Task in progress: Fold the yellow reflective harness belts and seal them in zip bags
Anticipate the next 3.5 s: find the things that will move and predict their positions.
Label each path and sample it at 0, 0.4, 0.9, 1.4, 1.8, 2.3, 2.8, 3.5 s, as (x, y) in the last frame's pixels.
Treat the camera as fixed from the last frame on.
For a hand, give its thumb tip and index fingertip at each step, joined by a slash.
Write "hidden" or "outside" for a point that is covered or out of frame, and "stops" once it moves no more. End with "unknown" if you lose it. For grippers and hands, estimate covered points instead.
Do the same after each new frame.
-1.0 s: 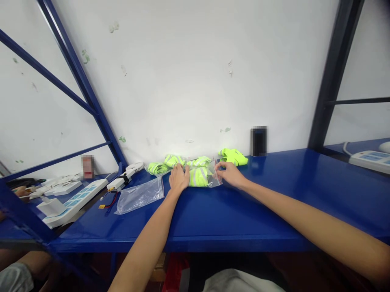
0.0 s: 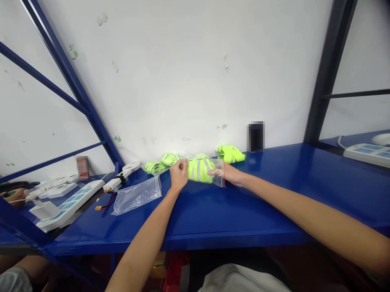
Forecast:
yellow reflective harness belt: (200, 170) (211, 157) (218, 146) (239, 142) (235, 145) (232, 149) (229, 149) (226, 137)
clear zip bag: (205, 170) (191, 159) (154, 156) (141, 197) (141, 199) (141, 204) (143, 193) (135, 194)
left hand: (186, 160)/(183, 170) (168, 151)/(168, 163) (129, 150)/(133, 160) (109, 192)/(113, 187) (148, 208)/(153, 195) (151, 197)/(152, 192) (152, 188)/(153, 183) (192, 160)/(193, 150)

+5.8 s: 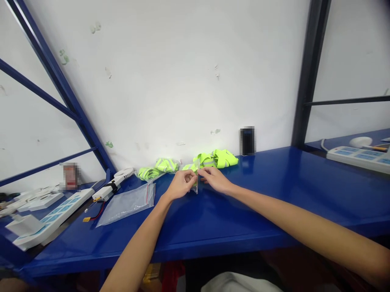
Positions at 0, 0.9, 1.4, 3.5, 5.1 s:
yellow reflective harness belt: (190, 171) (190, 172) (195, 172) (233, 173) (237, 167)
clear zip bag: (194, 177) (196, 178) (196, 173) (127, 203) (129, 204)
left hand: (199, 178)/(196, 183) (200, 179)/(199, 183) (184, 169)/(185, 174) (108, 199)/(93, 192) (173, 164)/(175, 160)

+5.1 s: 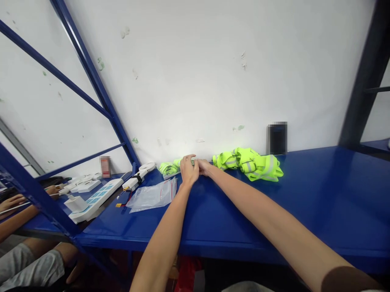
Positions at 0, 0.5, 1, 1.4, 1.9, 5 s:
yellow reflective harness belt: (182, 164) (211, 169) (212, 171) (212, 171) (212, 171) (215, 173)
clear zip bag: (191, 162) (220, 177) (220, 175) (220, 176) (221, 175) (158, 194)
left hand: (193, 160)/(195, 155) (220, 175)/(220, 178) (226, 182)/(222, 185) (224, 179)/(223, 184) (219, 172)/(218, 179) (157, 194)/(156, 194)
right hand: (191, 157)/(190, 159) (223, 171)/(226, 176) (226, 177)/(227, 181) (226, 177)/(227, 181) (229, 173)/(232, 177) (218, 178)/(216, 172)

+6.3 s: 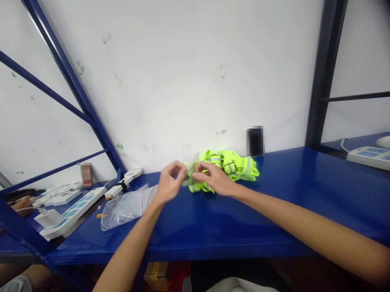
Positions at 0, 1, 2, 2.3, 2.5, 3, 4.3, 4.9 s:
yellow reflective harness belt: (191, 174) (192, 185) (190, 204) (196, 190) (193, 179) (214, 165) stops
clear zip bag: (190, 175) (194, 186) (194, 203) (169, 201) (157, 195) (132, 206) stops
left hand: (183, 167)/(182, 171) (180, 186)/(183, 184) (181, 198)/(179, 185) (165, 185)/(159, 189) (161, 179)/(153, 191) (130, 186)/(122, 192) (178, 189)/(182, 187) (206, 190)/(206, 177)
right hand: (195, 177)/(196, 178) (202, 181)/(203, 178) (197, 210)/(195, 203) (206, 190)/(205, 191) (205, 178)/(206, 179) (222, 162)/(223, 162) (225, 158)/(219, 154) (217, 165)/(216, 153)

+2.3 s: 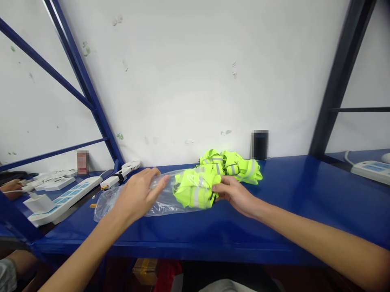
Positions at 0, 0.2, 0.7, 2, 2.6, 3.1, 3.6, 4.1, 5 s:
yellow reflective harness belt: (209, 171) (209, 171) (209, 171) (209, 171) (199, 179) (186, 166) (181, 167) stops
yellow reflective harness belt: (197, 187) (195, 176) (217, 163) (218, 162) (216, 161) (205, 174) (203, 172) (205, 178) (190, 194)
clear zip bag: (171, 195) (159, 188) (130, 197) stops
left hand: (167, 179)/(160, 183) (164, 172)/(153, 184) (128, 177)/(118, 182) (178, 184)/(183, 183) (206, 189)/(206, 175) (186, 171)/(189, 165) (197, 171)/(199, 168) (197, 172)/(198, 168) (196, 174)/(194, 177)
right hand: (210, 188)/(208, 188) (210, 175)/(211, 176) (227, 161)/(228, 161) (230, 157)/(224, 152) (222, 164)/(221, 152) (209, 178)/(209, 169) (211, 175)/(209, 166) (213, 174)/(208, 164) (210, 195)/(199, 183)

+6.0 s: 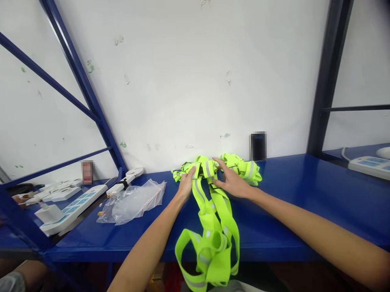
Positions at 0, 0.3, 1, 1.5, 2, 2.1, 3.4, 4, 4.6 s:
yellow reflective harness belt: (210, 223) (214, 221) (219, 219) (218, 219) (214, 212) (215, 212) (215, 211) (216, 221) (218, 216)
right hand: (214, 180)/(212, 160) (216, 171)/(213, 165) (212, 177)/(210, 166) (211, 175)/(211, 168) (210, 176)/(209, 166) (210, 176)/(208, 164) (208, 176)/(209, 163) (212, 177)/(208, 172) (211, 179)/(209, 170)

